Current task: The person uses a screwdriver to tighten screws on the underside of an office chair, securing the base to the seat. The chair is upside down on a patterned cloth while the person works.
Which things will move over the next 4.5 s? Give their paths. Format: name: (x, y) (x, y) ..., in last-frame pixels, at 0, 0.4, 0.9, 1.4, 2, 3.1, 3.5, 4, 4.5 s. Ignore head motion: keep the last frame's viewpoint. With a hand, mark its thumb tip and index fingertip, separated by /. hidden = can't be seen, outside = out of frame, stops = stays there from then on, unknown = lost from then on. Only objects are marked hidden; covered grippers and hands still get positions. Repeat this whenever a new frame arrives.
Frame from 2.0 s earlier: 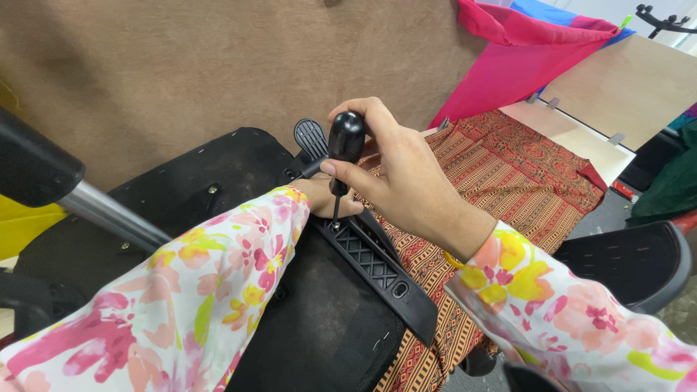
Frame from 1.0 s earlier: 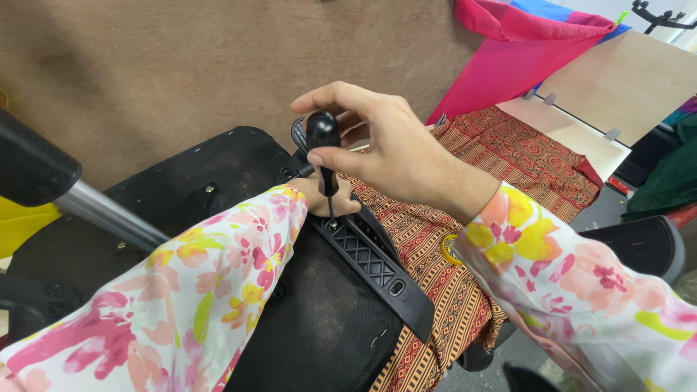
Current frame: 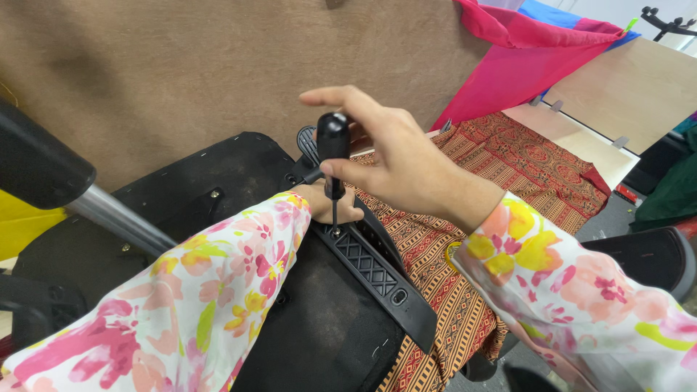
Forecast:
black-handled screwdriver: (333, 161) (352, 215) (371, 211) (388, 207) (423, 277) hidden hidden hidden hidden
black loop armrest: (365, 264) (366, 264) (332, 233) (365, 258) (369, 257) (362, 256) (363, 260) (361, 259) (362, 255)
left hand: (360, 214)/(338, 212) (354, 216)/(339, 212) (346, 222)/(339, 214) (363, 209)/(339, 207) (360, 200)/(352, 204) (332, 230)/(331, 222) stops
right hand: (330, 170)/(313, 104) (335, 241)/(359, 229) (337, 236)/(350, 228) (359, 225)/(388, 223) (350, 238)/(359, 251) (348, 235)/(357, 251) (348, 240)/(357, 255) (351, 237)/(355, 250) (350, 234)/(355, 248)

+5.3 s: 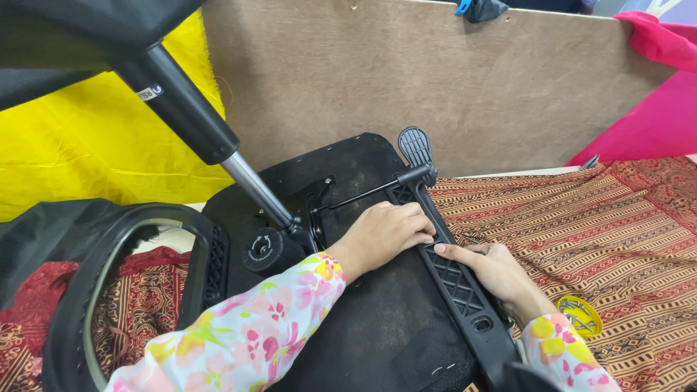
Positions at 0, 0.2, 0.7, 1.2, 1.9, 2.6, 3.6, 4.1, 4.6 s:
black-handled screwdriver: hidden hidden hidden hidden hidden hidden (477, 274) (509, 292) (601, 362)
black loop armrest: (449, 272) (450, 273) (450, 276) (448, 277) (448, 280) (437, 291) (435, 298) (460, 322) (456, 279)
small metal screw: hidden hidden (429, 237) (430, 235) hidden hidden (423, 275) (465, 276) hidden
left hand: (430, 241)/(426, 232) (437, 239)/(422, 233) (424, 239)/(432, 231) (432, 243)/(435, 233) (433, 238)/(414, 237) (418, 267)/(397, 268) (423, 285)/(420, 275) (468, 281)/(464, 273) (517, 310)/(508, 290)
right hand: (442, 251)/(445, 267) (442, 251)/(444, 267) (444, 253)/(445, 268) (440, 254)/(442, 269) (438, 256)/(444, 276) (427, 278)/(449, 304) (452, 278)/(452, 264) (480, 290)/(481, 277) (583, 290)/(579, 297)

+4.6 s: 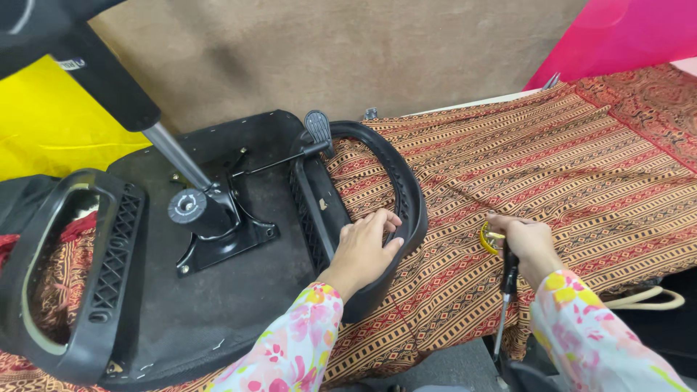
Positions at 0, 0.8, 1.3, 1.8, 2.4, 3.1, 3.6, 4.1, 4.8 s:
black-handled screwdriver: (509, 283) (538, 292) (526, 288) (484, 256) (265, 227) (172, 249) (173, 244) (163, 249) (158, 249)
black loop armrest: (325, 218) (334, 230) (327, 248) (184, 229) stops
black loop armrest: (111, 261) (111, 261) (111, 261) (111, 261) (111, 261) (130, 277) (114, 272) (95, 293) (95, 293)
small metal screw: (184, 269) (184, 269) (184, 269) (184, 269) (184, 269) (184, 269) (184, 269) (184, 269) (201, 284)
left hand: (400, 241)/(394, 224) (375, 229)/(375, 221) (331, 253)/(299, 250) (306, 270)/(298, 259) (226, 295)/(218, 270) (167, 311)/(168, 268) (184, 298)/(177, 271) (222, 285)/(218, 271) (221, 283)/(215, 271)
right hand: (491, 218)/(490, 225) (526, 240)/(529, 240) (497, 241)/(498, 243) (452, 202)/(453, 206) (247, 209)/(248, 182) (145, 264)/(163, 240) (148, 254)/(166, 228) (139, 250)/(153, 227) (149, 249)/(138, 224)

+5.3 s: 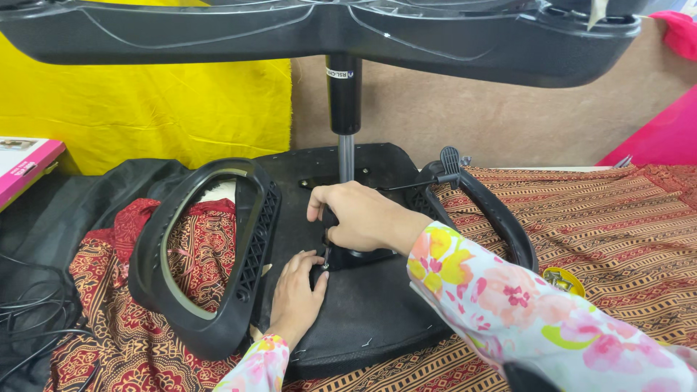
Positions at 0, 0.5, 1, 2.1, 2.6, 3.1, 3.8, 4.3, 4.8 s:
black-handled screwdriver: (329, 223) (328, 225) (324, 232) (335, 227) (332, 225) (334, 227) (328, 231) (370, 229) (369, 268)
left hand: (325, 274)/(320, 262) (324, 274)/(317, 260) (326, 275)/(321, 262) (325, 275)/(321, 261) (324, 274)/(319, 262) (331, 274)/(308, 246) (322, 270)/(314, 253) (323, 269)/(321, 260) (318, 261)/(319, 246)
right hand: (330, 234)/(318, 215) (328, 236)/(317, 218) (331, 245)/(319, 229) (342, 236)/(330, 223) (332, 237)/(327, 223) (326, 223)/(329, 207) (335, 240)/(320, 223) (376, 218)/(379, 212) (385, 281)/(389, 274)

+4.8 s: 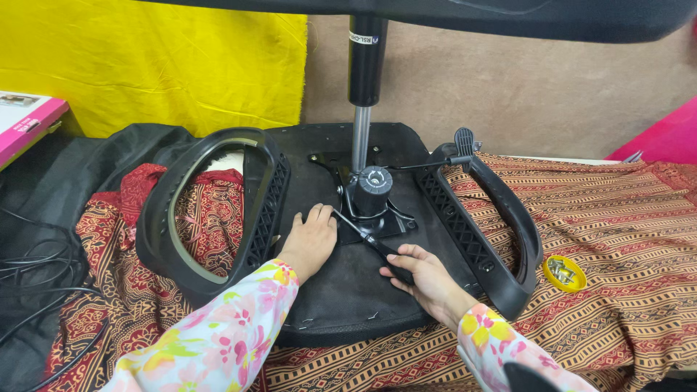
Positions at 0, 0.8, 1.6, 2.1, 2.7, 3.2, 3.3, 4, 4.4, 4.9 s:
black-handled screwdriver: (376, 245) (367, 250) (367, 253) (367, 250) (386, 251) (428, 246) (445, 245) (545, 236) (592, 277) (593, 292)
small metal screw: hidden hidden hidden hidden hidden (377, 257) (397, 261) (499, 220) hidden hidden
left hand: (325, 236)/(326, 222) (329, 232)/(331, 219) (331, 241)/(329, 221) (330, 240)/(328, 220) (337, 228)/(327, 215) (371, 253)/(363, 253) (388, 255)/(380, 259) (445, 258)/(437, 255) (437, 256)/(433, 254) (439, 258)/(434, 256)
right hand: (391, 259)/(396, 253) (374, 270)/(373, 255) (373, 274)/(371, 260) (375, 273)/(371, 261) (373, 269)/(378, 273) (402, 280)/(421, 276) (412, 262)/(432, 265) (511, 224)/(518, 226) (552, 264)/(550, 265) (559, 282)/(563, 287)

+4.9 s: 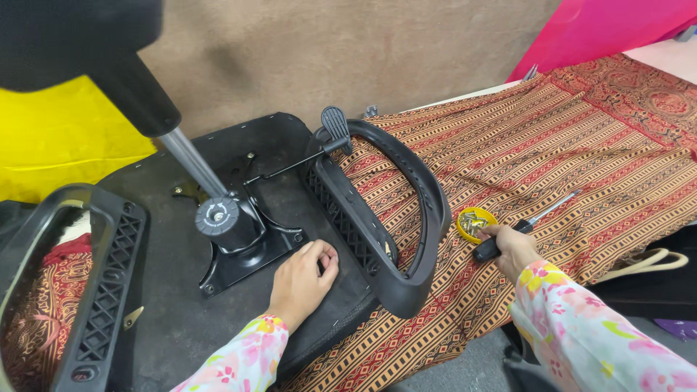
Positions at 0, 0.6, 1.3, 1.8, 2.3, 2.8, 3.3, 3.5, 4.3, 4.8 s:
black-handled screwdriver: (521, 229) (513, 218) (301, 175) (168, 166) (91, 165) (139, 140) (139, 139) (137, 140) (149, 141) (146, 143)
black loop armrest: (107, 289) (107, 289) (107, 289) (107, 289) (128, 248) (142, 246) stops
left hand: (335, 261)/(330, 259) (335, 262)/(332, 259) (280, 261)/(279, 258) (144, 245)/(141, 237) (151, 251)/(122, 212) (161, 245)/(148, 212) (167, 242)/(150, 211) stops
right hand: (488, 228)/(494, 230) (483, 216)/(487, 220) (305, 189)/(300, 165) (175, 172)/(171, 144) (96, 169)/(72, 137) (137, 135)/(116, 108) (139, 136)/(119, 108) (137, 135)/(117, 108) (127, 129)/(137, 122) (138, 136)/(138, 131)

